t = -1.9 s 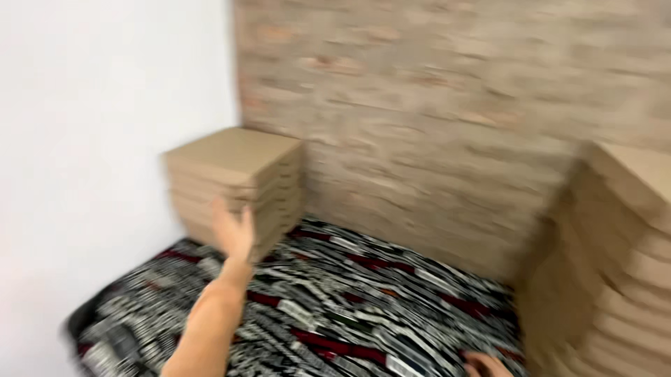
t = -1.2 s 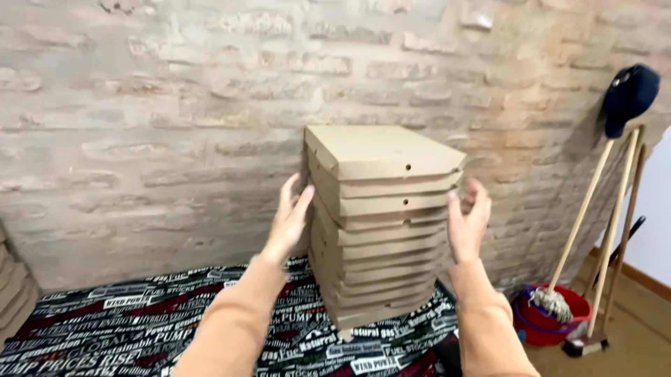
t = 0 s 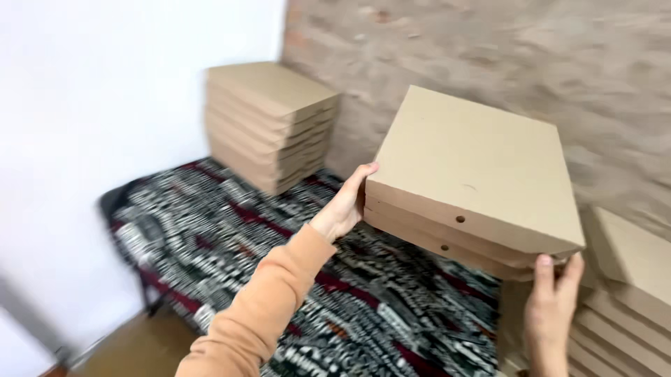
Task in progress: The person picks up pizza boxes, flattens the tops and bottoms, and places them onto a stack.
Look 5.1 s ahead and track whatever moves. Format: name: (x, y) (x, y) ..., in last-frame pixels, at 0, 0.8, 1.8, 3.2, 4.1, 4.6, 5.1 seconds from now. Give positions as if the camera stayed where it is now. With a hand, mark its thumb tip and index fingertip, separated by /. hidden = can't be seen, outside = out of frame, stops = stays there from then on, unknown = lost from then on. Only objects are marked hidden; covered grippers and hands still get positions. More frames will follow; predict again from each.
bunch of brown pizza boxes: (472, 183) (341, 209) (218, 203) hidden (217, 233) stops
bunch of brown pizza boxes: (627, 270) hidden hidden outside (294, 153) (154, 173) (152, 170)
left hand: (376, 167)/(391, 169) (258, 213)/(271, 200) (227, 268)/(190, 225) (634, 265)/(564, 245) (240, 218)/(197, 181) (90, 224)/(50, 212) (163, 209)/(92, 197)
right hand: (545, 261)/(569, 249) (371, 274)/(403, 258) (382, 345)/(385, 318) outside (503, 329)/(514, 302) unknown

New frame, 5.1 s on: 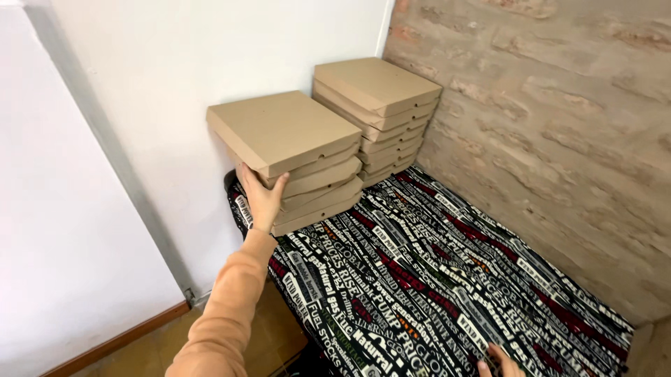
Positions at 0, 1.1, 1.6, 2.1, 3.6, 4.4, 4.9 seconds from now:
bunch of brown pizza boxes: (285, 138) hidden hidden (304, 144) stops
cardboard pizza box lid: hidden outside outside (505, 298) (639, 272) (538, 290) (394, 217)
cardboard pizza box bottom tray: hidden hidden hidden hidden (391, 239) (395, 275) (395, 275)
left hand: (288, 172)/(244, 156) (453, 346)/(458, 348) (454, 350)/(458, 352) (427, 261)/(436, 262) (329, 239)/(334, 234) (491, 236)/(539, 236) (352, 221)/(366, 219)
right hand: (480, 354)/(488, 343) outside outside outside outside (640, 372)/outside (421, 318)/(419, 303)

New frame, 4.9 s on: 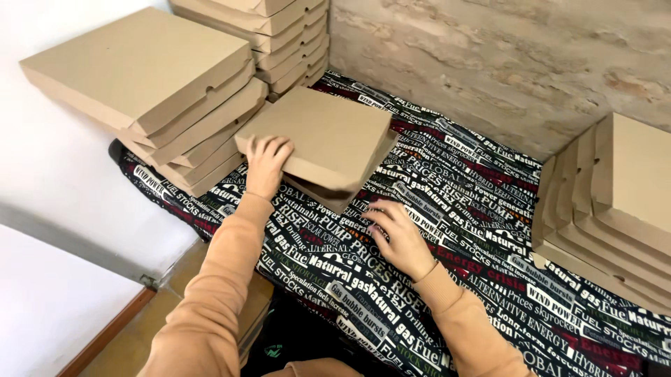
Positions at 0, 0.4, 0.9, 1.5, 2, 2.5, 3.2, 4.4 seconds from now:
left hand: (279, 154)/(292, 147) (278, 153)/(291, 145) (308, 187)/(316, 182) (416, 241)/(400, 244) (391, 193)/(414, 205) (370, 178)/(415, 189) (397, 208)/(410, 205) (318, 195)/(335, 168)
right hand: (371, 226)/(364, 213) (365, 240)/(360, 229) (379, 261)/(373, 246) (466, 276)/(482, 291) (533, 273)/(508, 269) (574, 287)/(526, 245) (516, 273)/(509, 246) (463, 277)/(462, 274)

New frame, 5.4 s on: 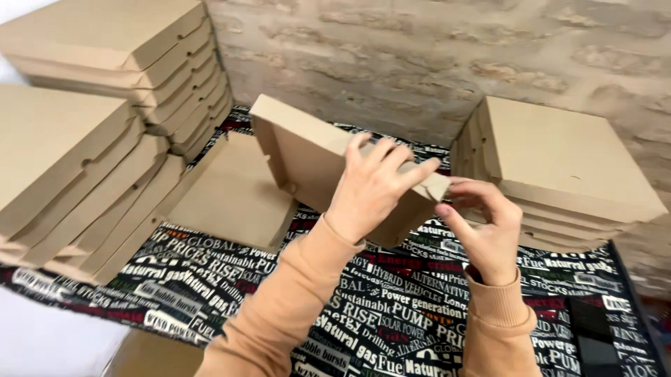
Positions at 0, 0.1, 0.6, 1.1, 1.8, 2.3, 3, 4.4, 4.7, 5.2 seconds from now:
cardboard pizza box lid: (341, 170) (337, 171) (338, 170) (337, 169) (377, 189) (361, 181) (336, 169) (337, 184) (362, 162) (329, 182)
left hand: (409, 167)/(433, 159) (409, 174)/(436, 165) (421, 188)/(434, 177) (426, 188)/(430, 186) (303, 142)/(315, 140) (300, 142)/(304, 110) (427, 197)/(438, 181) (343, 170)/(362, 167) (279, 118)/(277, 113) (403, 163)/(403, 165)
right hand: (438, 205)/(452, 186) (433, 203)/(449, 183) (434, 188)/(446, 187) (451, 193)/(452, 183) (455, 228)/(456, 191) (438, 195)/(452, 183) (436, 203)/(442, 201) (426, 241)/(431, 187) (470, 209)/(483, 180) (443, 203)/(451, 191)

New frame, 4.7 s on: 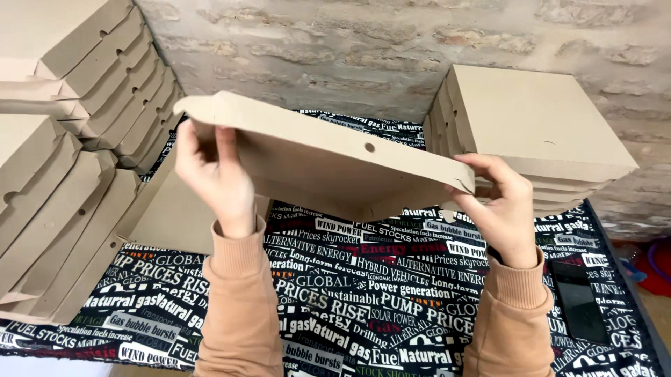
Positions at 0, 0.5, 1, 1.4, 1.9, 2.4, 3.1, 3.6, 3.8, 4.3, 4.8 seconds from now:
cardboard pizza box lid: (327, 157) (295, 183) (297, 174) (300, 171) (304, 190) (332, 164) (302, 172) (299, 172) (300, 173) (311, 174) (332, 164)
left hand: (225, 120)/(223, 115) (371, 152)/(372, 154) (396, 173)/(399, 174) (403, 190)/(408, 192) (240, 176)/(244, 159) (248, 126)/(221, 106) (397, 182)/(406, 177) (406, 185)/(407, 181) (405, 186)/(405, 182) (229, 158)/(226, 128) (231, 127)/(229, 117)
right hand: (447, 190)/(457, 159) (418, 188)/(425, 174) (425, 182)/(435, 174) (437, 191)/(450, 193) (437, 221)/(439, 174) (448, 189)/(455, 174) (415, 190)/(424, 181) (438, 182)/(438, 179) (438, 183)/(436, 187) (450, 180)/(451, 158) (481, 170)/(472, 155)

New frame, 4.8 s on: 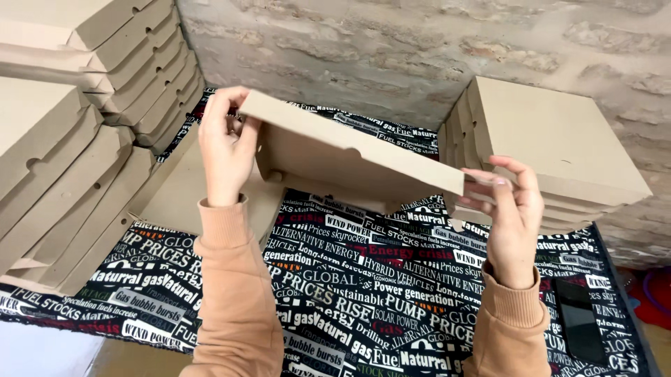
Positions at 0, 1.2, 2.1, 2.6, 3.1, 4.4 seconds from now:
cardboard pizza box lid: (351, 157) (363, 173) (373, 159) (367, 160) (391, 149) (391, 149)
cardboard pizza box bottom tray: (183, 191) (183, 191) (183, 191) (224, 171) hidden (300, 172)
left hand: (255, 110)/(255, 100) (301, 172)/(304, 157) (309, 173)/(310, 166) (276, 172)/(276, 174) (342, 155)/(341, 156) (380, 159)/(386, 166)
right hand: (497, 177)/(490, 162) (432, 224)/(418, 207) (419, 213)/(420, 195) (366, 215)/(373, 195) (384, 182)/(377, 159) (391, 181)/(407, 175)

